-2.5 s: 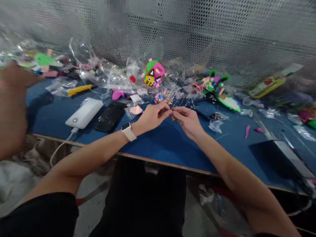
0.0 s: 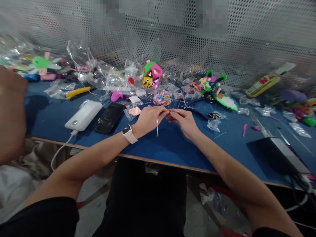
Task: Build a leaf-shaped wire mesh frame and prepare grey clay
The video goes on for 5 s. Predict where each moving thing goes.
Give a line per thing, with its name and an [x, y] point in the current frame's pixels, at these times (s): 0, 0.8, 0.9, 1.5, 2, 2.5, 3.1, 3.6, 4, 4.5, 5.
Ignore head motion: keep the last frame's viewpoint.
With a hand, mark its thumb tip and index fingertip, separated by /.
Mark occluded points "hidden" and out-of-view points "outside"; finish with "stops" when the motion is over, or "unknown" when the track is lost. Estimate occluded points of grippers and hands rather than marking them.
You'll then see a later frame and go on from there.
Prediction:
right hand: [169, 112]/[167, 112] [171, 109]/[173, 111] [171, 110]/[172, 112] [170, 111]/[172, 114] [169, 112]/[171, 114] [167, 113]/[170, 115] [168, 114]/[170, 115] [167, 114]/[171, 114] [168, 113]/[171, 113] stops

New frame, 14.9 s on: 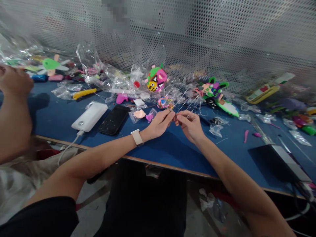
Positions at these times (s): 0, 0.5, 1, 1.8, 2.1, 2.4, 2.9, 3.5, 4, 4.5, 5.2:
silver wire mesh frame: [187, 103] [187, 103] [185, 101] [181, 100] [180, 100] stops

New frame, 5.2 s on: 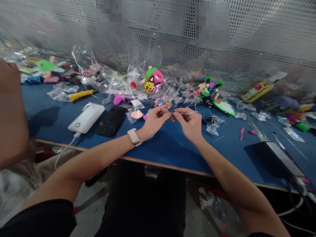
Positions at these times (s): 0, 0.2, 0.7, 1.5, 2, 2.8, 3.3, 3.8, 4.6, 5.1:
silver wire mesh frame: [175, 99] [175, 100] [175, 100] [179, 101] [179, 103] [172, 115] [172, 128] [172, 129] [173, 130] [175, 126]
left hand: [173, 113]/[167, 116] [173, 113]/[167, 116] [172, 113]/[168, 116] [171, 114]/[167, 117] [170, 115]/[169, 117] [167, 114]/[165, 118] [173, 118]/[169, 120] [173, 119]/[172, 122] [173, 120]/[171, 124] [173, 119]/[173, 117]
right hand: [173, 112]/[174, 112] [174, 112]/[175, 112] [172, 113]/[172, 112] [173, 111]/[171, 114] [174, 111]/[171, 115] [177, 118]/[179, 123] [174, 119]/[171, 117] [174, 116]/[173, 118] [175, 118]/[172, 121] [177, 113]/[176, 113]

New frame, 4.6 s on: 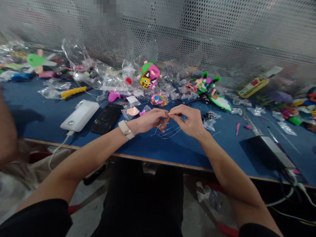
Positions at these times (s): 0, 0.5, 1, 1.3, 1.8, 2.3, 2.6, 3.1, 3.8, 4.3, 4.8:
silver wire mesh frame: [169, 126] [171, 123] [171, 121] [171, 120] [171, 119] [170, 121] [170, 121] [170, 121] [169, 121] stops
left hand: [170, 117]/[167, 121] [169, 115]/[169, 113] [170, 113]/[171, 110] [169, 111]/[169, 109] [168, 109]/[169, 109] [169, 111]/[171, 109] [169, 110]/[170, 103] [166, 110]/[174, 98] [169, 112]/[173, 96] [170, 111]/[172, 98] [168, 107]/[169, 98]
right hand: [171, 115]/[168, 117] [173, 109]/[172, 110] [174, 108]/[171, 109] [175, 107]/[172, 108] [173, 110]/[173, 111] [174, 109]/[174, 113] [173, 109]/[173, 110] [173, 109]/[173, 110] [173, 114]/[170, 117] [173, 112]/[169, 116] [171, 113]/[166, 114]

